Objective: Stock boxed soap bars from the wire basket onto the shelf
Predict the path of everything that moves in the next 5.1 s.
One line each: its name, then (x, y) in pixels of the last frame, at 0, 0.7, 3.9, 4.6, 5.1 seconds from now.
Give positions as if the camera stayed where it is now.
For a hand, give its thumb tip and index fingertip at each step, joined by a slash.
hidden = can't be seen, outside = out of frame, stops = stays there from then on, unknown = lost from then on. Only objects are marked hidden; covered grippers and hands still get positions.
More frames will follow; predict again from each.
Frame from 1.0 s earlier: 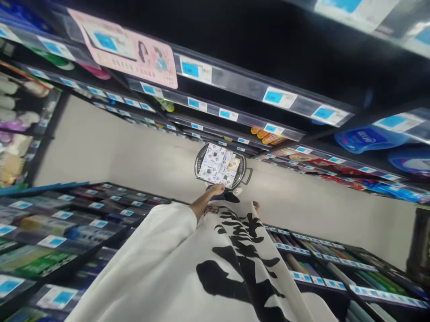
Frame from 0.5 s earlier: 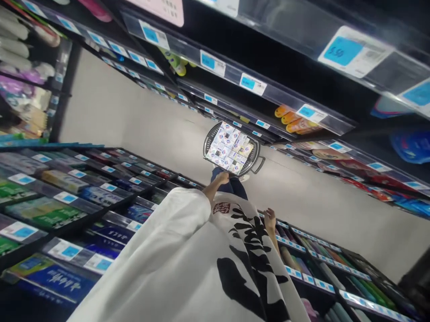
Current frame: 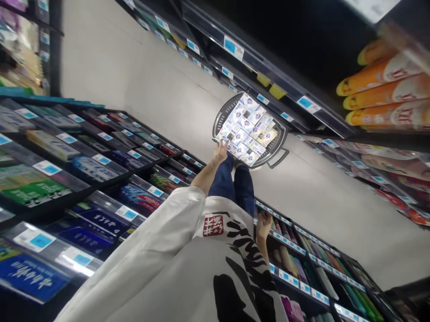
left hand: (226, 151)/(227, 141) (220, 153)/(224, 141) (147, 154)/(173, 139) (142, 162)/(171, 143) (153, 161)/(167, 144)
right hand: (261, 213)/(265, 211) (254, 210)/(256, 209) (214, 145)/(203, 143) (212, 146)/(203, 146) (210, 146)/(204, 144)

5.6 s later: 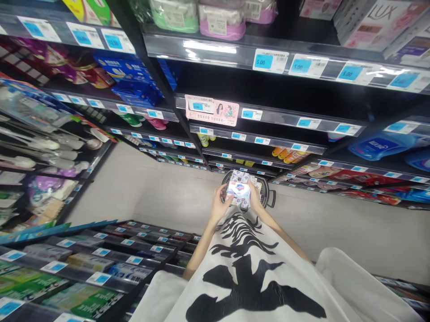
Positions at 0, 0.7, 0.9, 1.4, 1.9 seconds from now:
white and blue soap box: (239, 190) (233, 194) (226, 192) (219, 198) (214, 201)
left hand: (233, 195)/(227, 185) (234, 200)/(231, 184) (233, 200)/(226, 184) (224, 201)/(226, 189) (217, 200)/(219, 191)
right hand: (248, 181)/(241, 187) (242, 185)/(237, 190) (236, 189)/(235, 188) (231, 193)/(232, 193) (227, 196)/(227, 195)

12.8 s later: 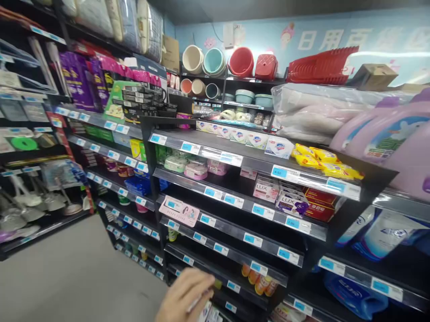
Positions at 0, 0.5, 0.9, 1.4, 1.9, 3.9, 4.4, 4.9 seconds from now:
white and green soap box: hidden hidden (172, 315) (145, 321) outside outside outside outside

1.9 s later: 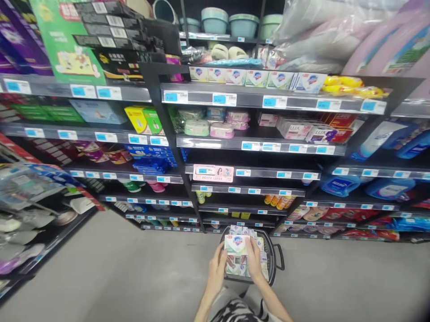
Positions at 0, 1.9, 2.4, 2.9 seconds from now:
white and green soap box: (236, 244) (258, 249) (258, 249) (253, 251)
left hand: (226, 250)/(226, 243) (257, 282)/(264, 275) (256, 282)/(263, 277) (248, 275)/(257, 270)
right hand: (246, 238)/(242, 243) (251, 271)/(253, 263) (255, 238)/(254, 235) unknown

